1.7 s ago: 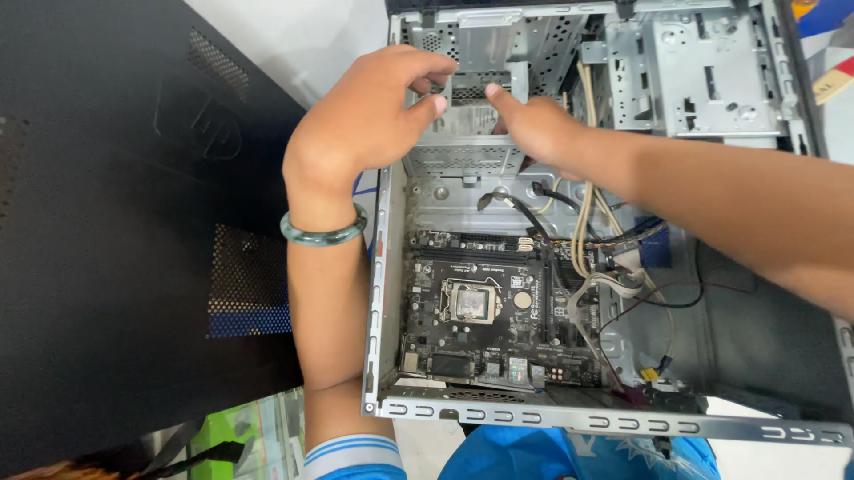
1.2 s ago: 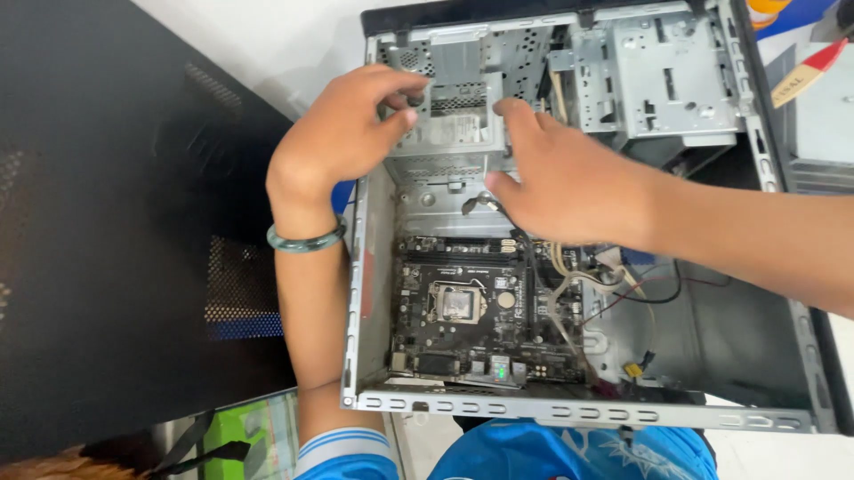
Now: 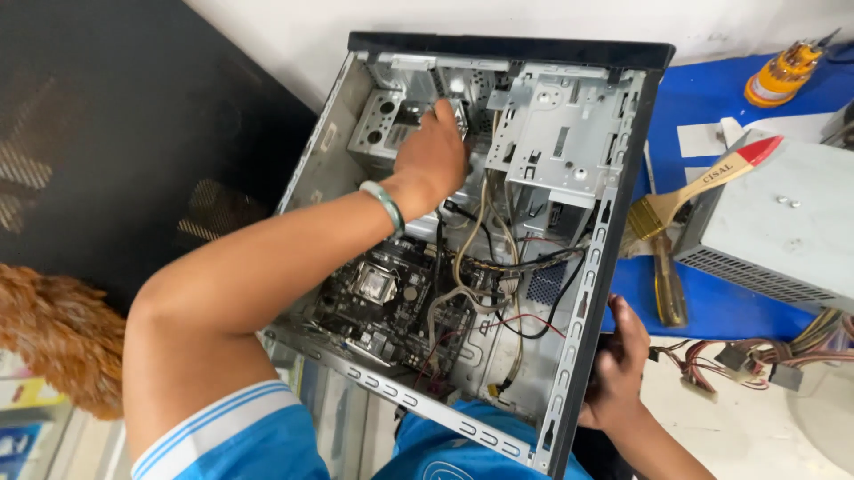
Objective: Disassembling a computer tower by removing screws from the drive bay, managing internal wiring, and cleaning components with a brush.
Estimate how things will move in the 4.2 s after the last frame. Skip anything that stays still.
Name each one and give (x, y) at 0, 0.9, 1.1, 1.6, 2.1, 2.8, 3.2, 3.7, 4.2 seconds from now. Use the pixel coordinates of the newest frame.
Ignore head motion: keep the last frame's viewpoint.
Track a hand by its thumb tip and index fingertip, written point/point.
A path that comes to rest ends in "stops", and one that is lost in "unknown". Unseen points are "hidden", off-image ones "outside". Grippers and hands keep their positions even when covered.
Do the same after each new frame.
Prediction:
open computer tower case: (474, 240) (498, 204) (516, 218) (484, 245) (450, 251) (444, 243) (457, 244) (439, 267) (437, 270)
wooden paintbrush with red tip: (691, 191) (691, 191) (691, 191) (673, 159) (764, 251) (713, 427) (682, 357) (759, 263) (806, 174)
left hand: (456, 150)/(445, 118) (461, 164)/(444, 142) (473, 265)/(453, 221) outside/(487, 440) outside/(488, 454) outside/(500, 444) outside/(503, 438) outside/(494, 441) outside/(493, 438)
right hand: (574, 408)/(606, 349) (621, 376)/(630, 305) (701, 256)/(716, 217) (679, 121)/(706, 69) (783, 269)/(815, 256) (756, 447)/(736, 432) (726, 352)/(717, 332) (853, 290)/(848, 281) (826, 191)/(846, 186)

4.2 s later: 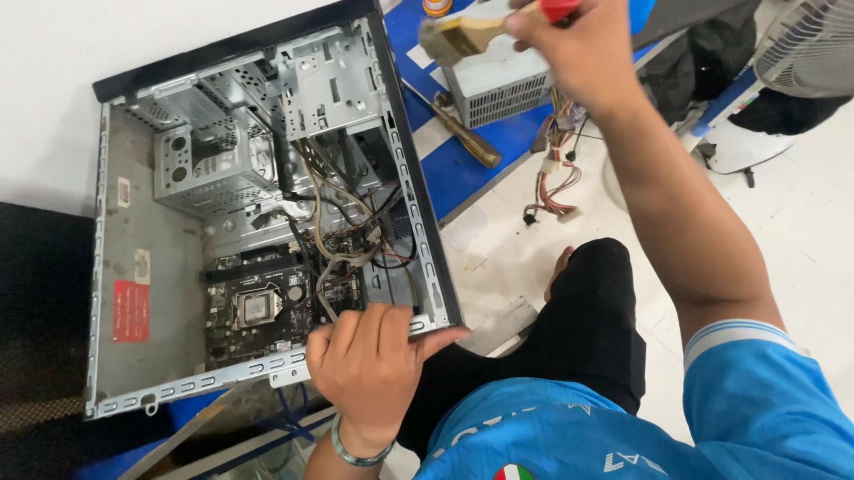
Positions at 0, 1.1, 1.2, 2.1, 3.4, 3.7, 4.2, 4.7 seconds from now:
open computer tower case: (274, 213) (260, 189) (263, 187) (257, 190) (277, 186) (274, 188) (266, 182) (290, 191)
wooden paintbrush with red tip: (487, 28) (427, 103) stops
crumpled white tissue: hidden hidden hidden hidden hidden hidden (454, 117) (458, 235)
left hand: (473, 332)/(403, 325) (473, 315)/(410, 314) (468, 310)/(412, 313) (405, 300)/(408, 314) (476, 320)/(413, 312) (478, 324)/(415, 310) (477, 318)/(411, 307) (485, 319)/(416, 307)

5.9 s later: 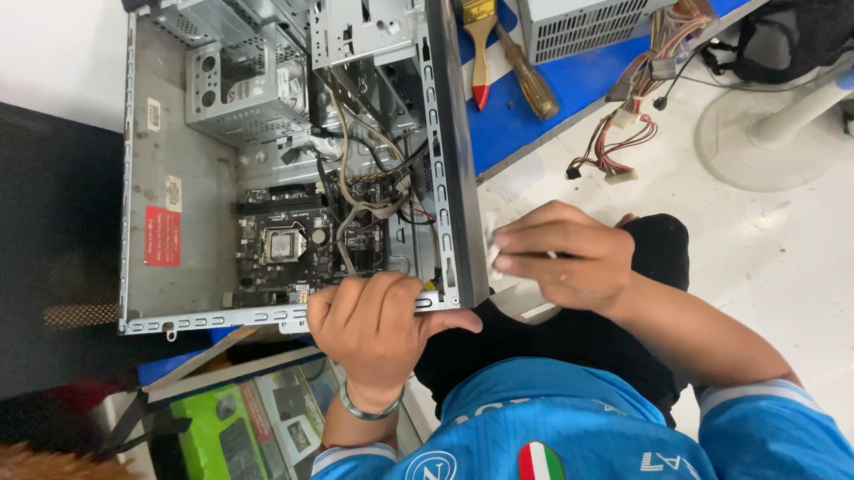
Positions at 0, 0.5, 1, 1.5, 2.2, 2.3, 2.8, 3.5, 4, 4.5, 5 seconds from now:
open computer tower case: (300, 153) (299, 153) (301, 147) (293, 142) (296, 136) (293, 133) (299, 134) stops
crumpled white tissue: (494, 256) (491, 291) (474, 225) (498, 246) (503, 214) (504, 210) (482, 243) (462, 150) (459, 162) (478, 211) (455, 119)
left hand: (489, 328)/(415, 296) (472, 323)/(416, 292) (473, 319)/(415, 288) (469, 319)/(412, 289) (467, 318)/(409, 292) (464, 315)/(409, 288) (467, 317)/(413, 289) (465, 318)/(409, 293) (465, 317)/(407, 286) (463, 321)/(407, 288) (470, 318)/(411, 291)
right hand: (516, 264)/(501, 261) (495, 296)/(495, 292) (500, 232)/(477, 234) (512, 255)/(499, 254) (496, 256)/(485, 257) (519, 210)/(509, 221) (488, 253)/(487, 256) (467, 172)/(466, 181) (472, 158)/(466, 168) (497, 205)/(476, 216) (470, 102)/(456, 121)

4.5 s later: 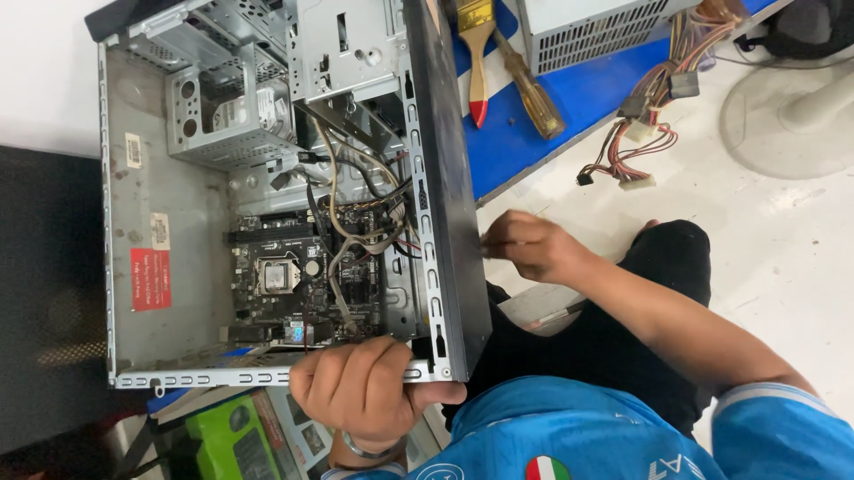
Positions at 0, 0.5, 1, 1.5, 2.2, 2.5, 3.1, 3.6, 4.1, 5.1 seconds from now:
open computer tower case: (283, 184) (283, 197) (285, 193) (286, 199) (288, 196) (293, 202) (292, 203) (282, 209) stops
crumpled white tissue: (482, 245) (447, 179) (499, 245) (478, 220) (479, 253) (523, 230) (502, 261) (482, 291) (474, 335) (463, 174)
right hand: (503, 237)/(480, 252) (464, 159)/(448, 183) (521, 232)/(504, 245) (482, 222)/(483, 227) (483, 248)/(485, 256) (536, 217)/(526, 235) (524, 278)/(510, 295) (483, 293)/(506, 299) (476, 342)/(478, 331) (473, 150)/(466, 178)

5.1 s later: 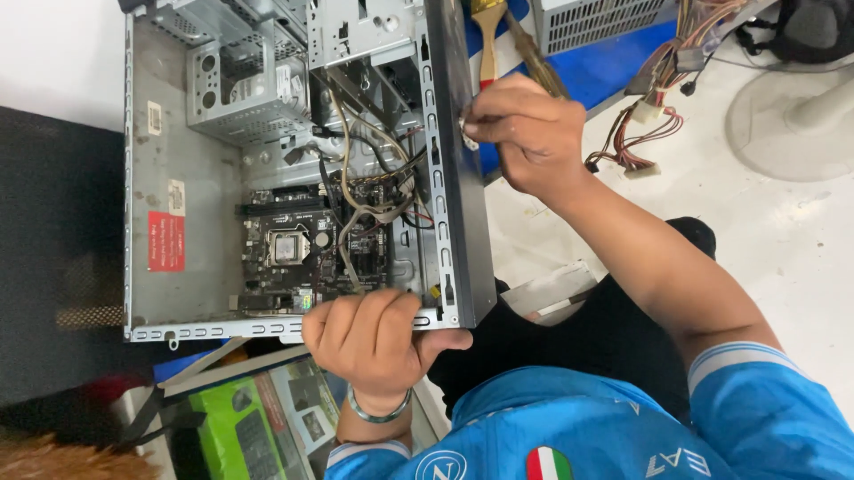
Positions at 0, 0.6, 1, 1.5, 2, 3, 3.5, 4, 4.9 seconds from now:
crumpled white tissue: (468, 133) (490, 86) (485, 171) (467, 109) (470, 105) (515, 230) (562, 189) (499, 121) hidden
amber-handled screwdriver: (534, 60) (534, 60) (534, 60) (534, 60) (534, 60) (534, 60) (534, 60) (511, 69) hidden
left hand: (471, 340)/(414, 304) (469, 342)/(410, 307) (467, 341)/(409, 308) (472, 342)/(412, 307) (472, 341)/(414, 308) (467, 341)/(410, 308) (470, 342)/(411, 307) (469, 340)/(410, 305) (325, 368)/(277, 322)
right hand: (479, 109)/(472, 138) (498, 68)/(494, 86) (498, 155)/(493, 173) (485, 81)/(485, 121) (484, 85)/(481, 112) (526, 229)/(516, 239) (569, 187)/(575, 183) (546, 77)/(543, 85) unknown

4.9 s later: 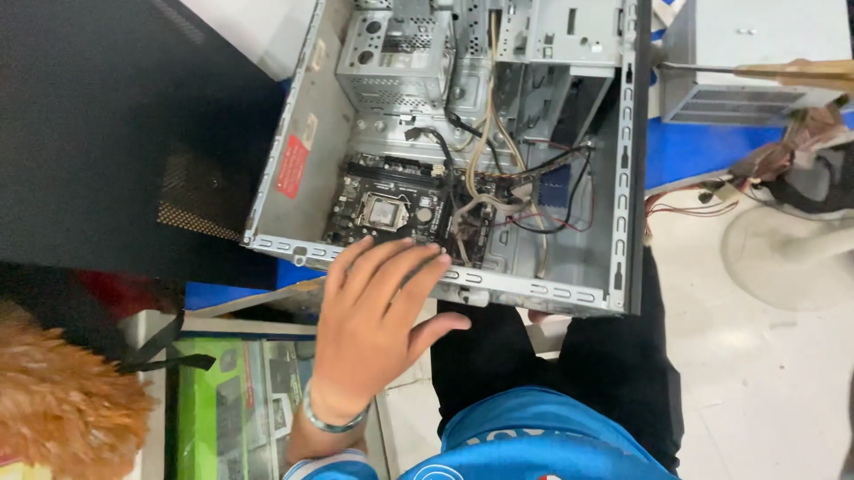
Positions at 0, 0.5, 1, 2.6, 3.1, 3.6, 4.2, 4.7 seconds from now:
left hand: (470, 319)/(446, 263) (414, 167)/(398, 126) (402, 108)/(394, 84) (369, 82)/(392, 75) (440, 100)/(416, 29) (416, 107)/(428, 26) (418, 106)/(425, 18) (416, 41)/(398, 7)

